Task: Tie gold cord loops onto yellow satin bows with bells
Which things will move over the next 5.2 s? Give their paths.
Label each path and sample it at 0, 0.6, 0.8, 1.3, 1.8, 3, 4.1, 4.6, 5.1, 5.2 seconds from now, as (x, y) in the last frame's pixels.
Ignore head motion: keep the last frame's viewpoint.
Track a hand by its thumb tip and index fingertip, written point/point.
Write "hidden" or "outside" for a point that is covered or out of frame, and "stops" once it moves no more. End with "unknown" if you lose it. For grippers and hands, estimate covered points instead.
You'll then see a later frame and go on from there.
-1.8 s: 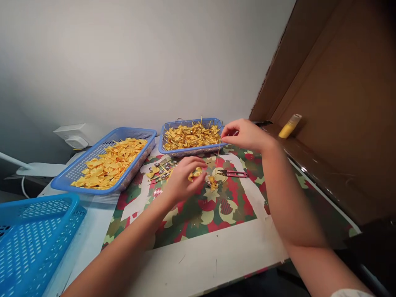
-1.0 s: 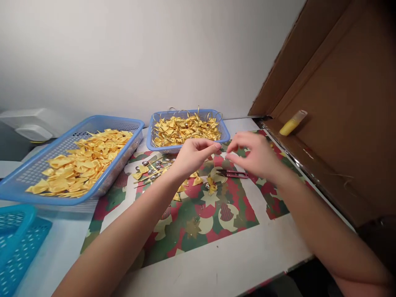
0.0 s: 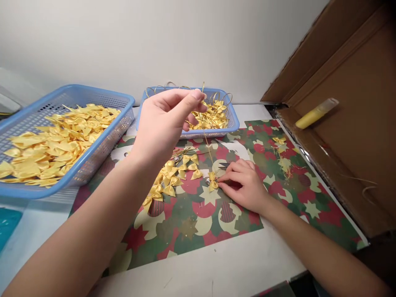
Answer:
yellow satin bow with bell and gold loop: (213, 181) (212, 181) (213, 182) (212, 181) (212, 182) (213, 181) (222, 176) (228, 174) (225, 179) (224, 179)
needle with thin yellow thread: (204, 96) (213, 115) (210, 111) (212, 107) (178, 79) (192, 83) hidden hidden hidden hidden
left hand: (203, 93)/(204, 103) (218, 99)/(217, 110) (212, 92)/(212, 104) (213, 89)/(211, 102) (163, 51)/(174, 66) (177, 54)/(194, 70) unknown
right hand: (221, 182)/(219, 185) (218, 173)/(215, 176) (217, 175)/(215, 179) (215, 173)/(213, 177) (214, 178)/(212, 181) (218, 177)/(218, 183) (229, 174)/(230, 179) (236, 173)/(235, 177) (228, 179)/(231, 184) (227, 180)/(230, 184)

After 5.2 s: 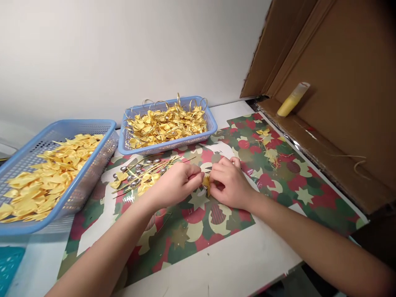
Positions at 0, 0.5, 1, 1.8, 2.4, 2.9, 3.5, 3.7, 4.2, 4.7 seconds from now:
pink thread snips: hidden hidden (212, 177) (224, 179) (221, 181) (220, 181) (218, 181) (218, 181) (224, 159) (225, 158)
needle with thin yellow thread: hidden hidden (198, 176) (196, 173) (196, 173) (196, 174) (196, 174) (196, 174) (197, 217) (193, 220)
left hand: (201, 177)/(187, 183) (195, 173)/(183, 180) (199, 176)/(182, 183) (196, 171)/(180, 180) (195, 171)/(180, 180) (195, 172)/(180, 181) (196, 172)/(180, 180) (196, 172)/(180, 181) (194, 213)/(180, 219) (197, 190)/(180, 203)
right hand: (213, 182)/(216, 186) (212, 183)/(215, 188) (212, 177)/(211, 180) (223, 170)/(233, 178) (215, 179)/(230, 184) (214, 178)/(233, 183) (215, 177)/(232, 183) (214, 178)/(233, 183) (222, 161)/(229, 163) (220, 162)/(227, 161)

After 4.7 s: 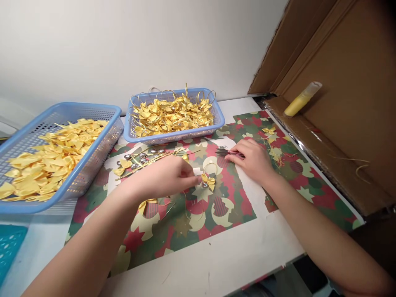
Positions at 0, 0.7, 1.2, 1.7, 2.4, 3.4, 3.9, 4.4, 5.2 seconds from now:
yellow satin bow with bell and gold loop: (208, 181) (220, 161) (225, 164) (220, 166) (219, 170) (219, 168) (221, 160) (221, 162) (223, 164)
pink thread snips: (230, 153) (239, 152) stops
left hand: (202, 182)/(185, 194) (214, 158)/(209, 169) (217, 167)/(219, 170) (218, 171)/(217, 172) (218, 171)/(213, 177) (227, 167)/(219, 163) (225, 164)/(219, 159) (222, 166)/(218, 165) (218, 169)/(218, 168)
right hand: (225, 156)/(231, 156) (226, 172)/(230, 176) (232, 169)/(230, 174) (227, 166)/(233, 180) (228, 170)/(233, 181) (232, 170)/(235, 173) (231, 166)/(230, 172) (230, 166)/(230, 170) (232, 167)/(234, 177)

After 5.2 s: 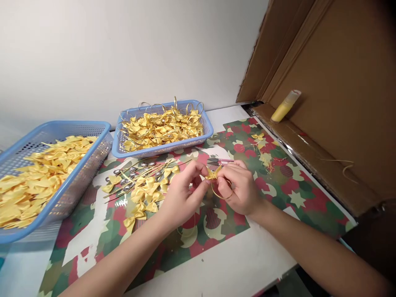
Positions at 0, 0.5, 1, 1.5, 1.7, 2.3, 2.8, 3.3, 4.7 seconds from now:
yellow satin bow with bell and gold loop: (213, 174) (213, 178) (211, 177) (213, 177) (212, 177) (212, 179) (212, 181) (213, 179) (207, 185)
left hand: (207, 180)/(207, 179) (211, 185)/(208, 181) (211, 181)/(199, 195) (209, 179)/(200, 196) (210, 180)/(201, 197) (212, 182)/(201, 199) (206, 185)/(207, 200) (210, 187)/(209, 189) (198, 191)/(205, 180)
right hand: (221, 177)/(223, 187) (222, 180)/(229, 191) (218, 181)/(229, 193) (219, 179)/(230, 194) (218, 181)/(229, 196) (219, 184)/(226, 195) (223, 184)/(227, 195) (222, 182)/(225, 193) (217, 184)/(219, 193)

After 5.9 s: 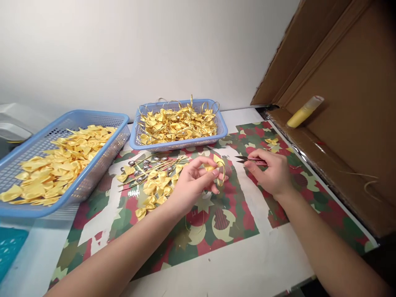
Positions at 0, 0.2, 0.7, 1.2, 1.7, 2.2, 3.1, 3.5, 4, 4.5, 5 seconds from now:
yellow satin bow with bell and gold loop: (215, 166) (218, 168) (220, 176) (219, 176) (219, 170) hidden hidden hidden hidden hidden hidden
pink thread snips: (252, 161) (245, 168) (239, 173) (239, 174) (248, 158) (237, 160) (250, 171) stops
needle with thin yellow thread: (196, 223) (196, 223) (196, 223) (196, 223) (196, 223) hidden hidden hidden hidden (171, 231) (174, 224)
left hand: (221, 171)/(214, 168) (226, 172)/(221, 164) (232, 181)/(229, 171) (231, 180)/(229, 170) (228, 174)/(223, 165) (167, 109)/(172, 111) (154, 218)/(158, 216) (173, 228)/(177, 227) (184, 249)/(191, 230) (171, 231)/(166, 240) (172, 220)/(183, 213)
right hand: (244, 163)/(250, 165) (239, 172)/(246, 171) (234, 180)/(241, 174) (234, 180)/(242, 175) (241, 160)/(247, 161) (234, 159)/(244, 163) (201, 210)/(201, 208) (204, 209)/(204, 208) (193, 214)/(201, 218) (181, 226)/(182, 216) (186, 229)/(189, 233)

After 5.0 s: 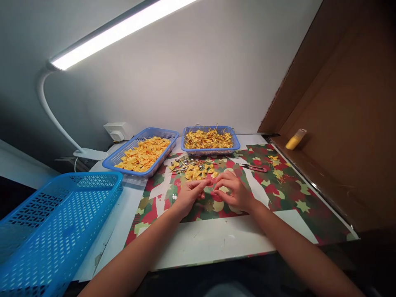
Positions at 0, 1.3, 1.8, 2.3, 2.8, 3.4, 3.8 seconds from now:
left hand: (209, 181)/(211, 187) (214, 188)/(213, 191) (214, 190)/(213, 195) (211, 187)/(209, 194) (209, 186)/(204, 196) (208, 189)/(202, 199) (206, 190)/(201, 196)

